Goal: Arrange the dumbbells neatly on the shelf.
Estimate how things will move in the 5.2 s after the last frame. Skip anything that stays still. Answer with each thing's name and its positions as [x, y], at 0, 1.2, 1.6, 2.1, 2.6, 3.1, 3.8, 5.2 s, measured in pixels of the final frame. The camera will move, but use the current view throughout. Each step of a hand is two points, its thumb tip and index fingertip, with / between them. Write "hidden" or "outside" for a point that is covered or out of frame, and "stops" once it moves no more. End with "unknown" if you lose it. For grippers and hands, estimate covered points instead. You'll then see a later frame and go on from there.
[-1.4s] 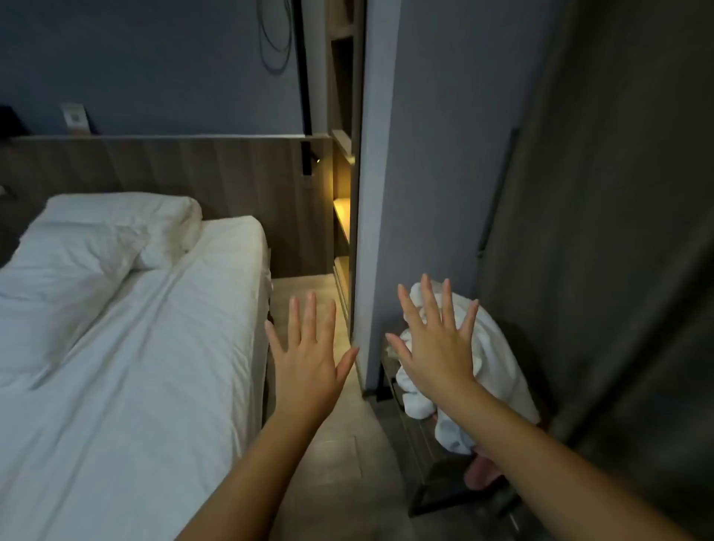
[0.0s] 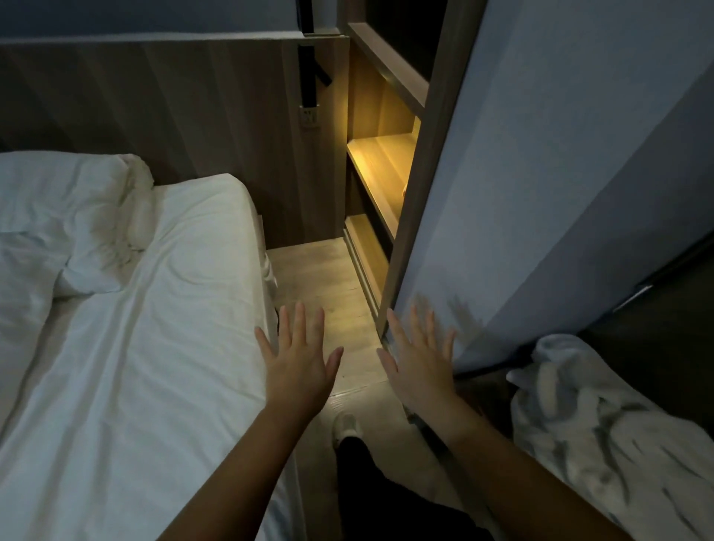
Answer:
pink dumbbell: hidden [431, 178] [431, 178] [431, 178] [431, 178] [431, 178] [426, 177] [394, 157]
pink dumbbell: hidden [429, 199] [429, 199] [429, 199] [429, 199] [429, 199] [428, 203] [415, 189]
left hand: [343, 343]/[318, 302] [332, 157]/[338, 144] [349, 156]/[357, 142] [329, 192]/[341, 177] [336, 184]/[349, 169] [394, 181]/[408, 167] [415, 172]/[428, 170] [384, 176]/[392, 164]
right hand: [378, 345]/[392, 307] [351, 165]/[368, 150] [366, 168]/[385, 159] [339, 205]/[356, 198] [338, 196]/[354, 186] [397, 192]/[411, 178] [407, 196]/[421, 188] [393, 194]/[400, 187]

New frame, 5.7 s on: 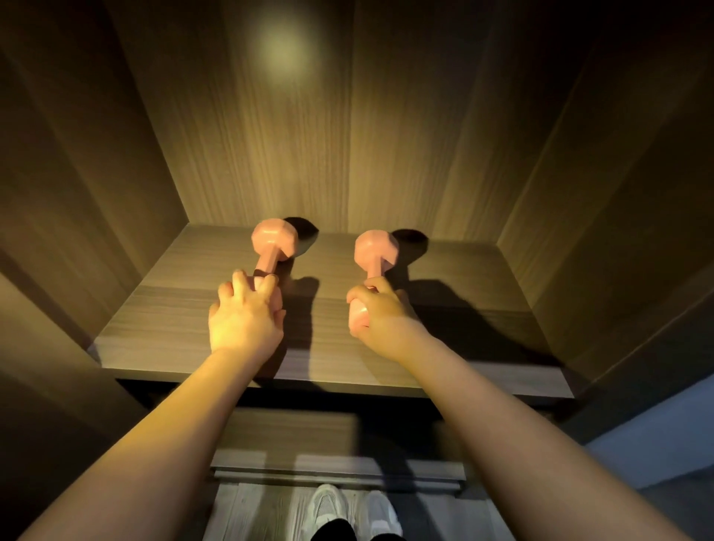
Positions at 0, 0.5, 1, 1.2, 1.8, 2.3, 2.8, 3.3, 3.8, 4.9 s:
pink dumbbell: [268, 262] [217, 251] [188, 237] [184, 229] [184, 227] [177, 233] stops
pink dumbbell: [373, 277] [321, 267] [315, 265] [315, 265] [314, 263] [317, 264] [256, 252] [232, 241] [223, 232] [222, 233]
left hand: [281, 310]/[266, 283] [232, 292]/[211, 263] [192, 271]/[177, 243] [184, 263]/[168, 232] [189, 262]/[172, 221] [335, 302]/[330, 267] [248, 289]/[256, 261] [228, 284]/[220, 246] [228, 275]/[217, 235] [219, 278]/[164, 273]
right hand: [364, 323]/[345, 303] [316, 324]/[296, 294] [311, 321]/[287, 291] [310, 321]/[287, 290] [308, 319]/[285, 285] [347, 328]/[349, 285] [297, 311]/[298, 278] [278, 310]/[282, 284] stops

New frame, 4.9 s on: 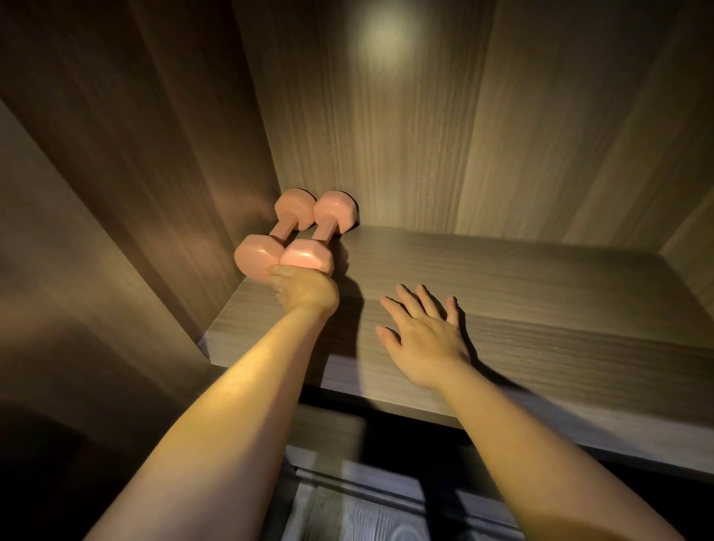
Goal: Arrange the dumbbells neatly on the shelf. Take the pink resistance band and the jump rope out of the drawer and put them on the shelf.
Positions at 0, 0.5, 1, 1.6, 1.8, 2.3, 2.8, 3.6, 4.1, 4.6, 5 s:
left hand: [318, 280]/[266, 272] [355, 333]/[309, 298] outside/[560, 490] unknown
right hand: [380, 320]/[383, 291] [468, 365]/[475, 322] outside/[712, 514] unknown

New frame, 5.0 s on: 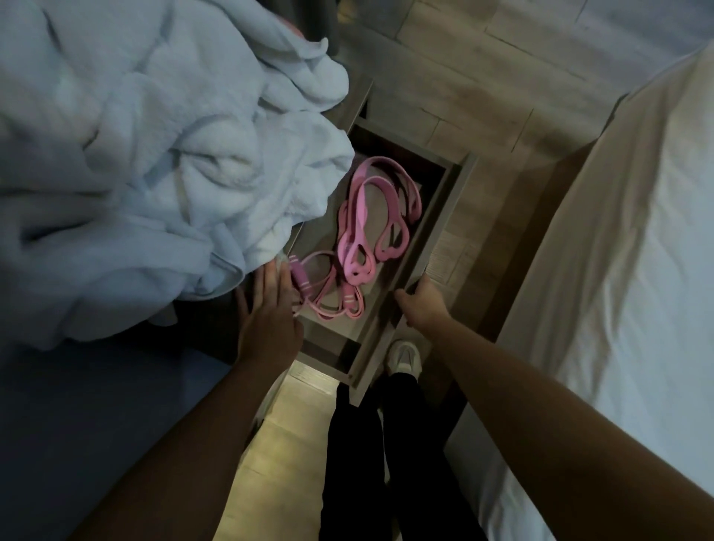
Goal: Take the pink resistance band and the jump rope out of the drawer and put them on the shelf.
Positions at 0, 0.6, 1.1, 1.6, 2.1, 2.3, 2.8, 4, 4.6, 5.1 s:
dark wooden drawer: [368, 259] [382, 270] [373, 261] [373, 261] [373, 261] [373, 261] [373, 261] [373, 261] hidden hidden
pink resistance band: [356, 226] [356, 226] [356, 226] [386, 225] [395, 237] [432, 305] hidden hidden hidden outside
pink resistance band: [390, 218] [390, 218] [390, 218] [417, 206] [445, 202] [595, 268] hidden hidden hidden outside
left hand: [294, 326]/[282, 268] [296, 318]/[281, 264] [358, 286]/[362, 287] [368, 271]/[365, 281] [365, 264]/[363, 273] [361, 262]/[370, 272] outside outside outside outside
right hand: [396, 291]/[406, 283] [426, 308]/[429, 301] [407, 258]/[408, 254] [385, 240]/[385, 244] [417, 233]/[409, 238] [470, 236]/[455, 247] [472, 389]/[438, 398] outside outside outside

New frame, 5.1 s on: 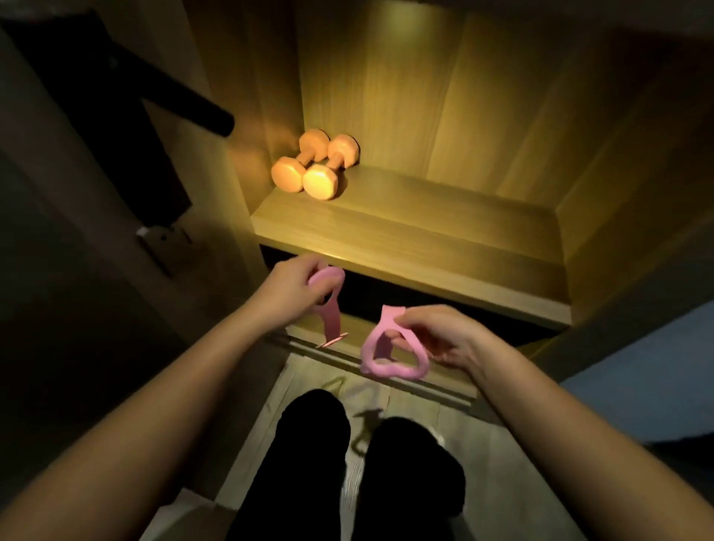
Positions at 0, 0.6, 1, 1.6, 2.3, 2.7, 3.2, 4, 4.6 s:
pink resistance band: [329, 306] [343, 381] [349, 399] [352, 372] [371, 358] [372, 360] [368, 361] [368, 363] [363, 354]
pink resistance band: [392, 338] [390, 385] [391, 379] [367, 374] [379, 360] [374, 359] [380, 361] [372, 361] [366, 352]
left hand: [340, 273]/[333, 282] [357, 342]/[364, 322] [374, 400]/[384, 341] [364, 336]/[369, 311] [371, 301]/[375, 277] [386, 303]/[398, 278] [373, 289]/[378, 282] [384, 284]/[380, 269] [392, 271]/[387, 269]
right hand: [393, 324]/[389, 326] [394, 354]/[378, 349] [402, 352]/[411, 343] [403, 355]/[389, 374] [392, 313]/[396, 313] [409, 317]/[400, 297] [396, 304]/[392, 284] [398, 299]/[399, 274] [394, 282]/[407, 265]

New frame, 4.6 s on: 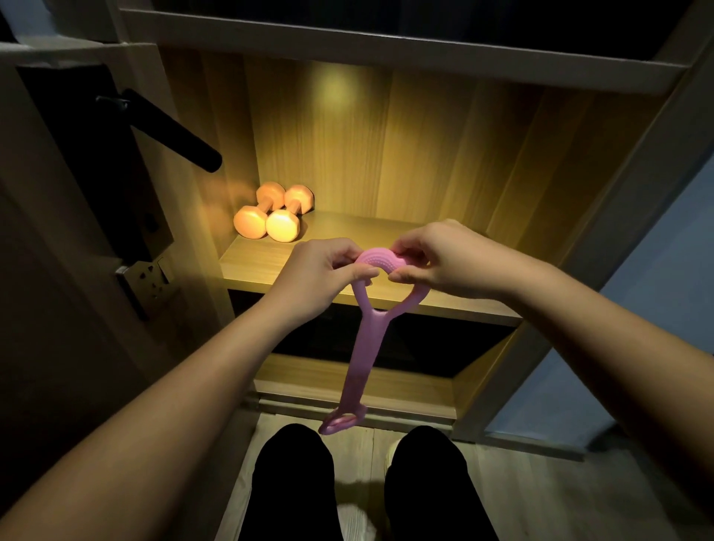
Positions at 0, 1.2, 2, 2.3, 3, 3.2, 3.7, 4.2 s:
pink resistance band: [366, 346] [387, 280] [373, 316] [378, 333] [382, 326] [383, 331] [377, 357] [357, 371]
pink resistance band: [367, 346] [389, 281] [373, 317] [378, 334] [382, 327] [383, 332] [377, 358] [359, 373]
left hand: [379, 266]/[376, 264] [370, 318]/[364, 303] [314, 362]/[302, 352] [294, 382]/[297, 382] [266, 342]/[269, 341] [269, 340]/[275, 341] [297, 339]/[299, 345] [338, 344]/[354, 343]
right hand: [384, 274]/[390, 263] [440, 205]/[446, 218] [474, 256]/[479, 266] [481, 273]/[487, 287] [492, 302]/[496, 315] [494, 311]/[497, 320] [467, 311]/[466, 320] [380, 347]/[379, 343]

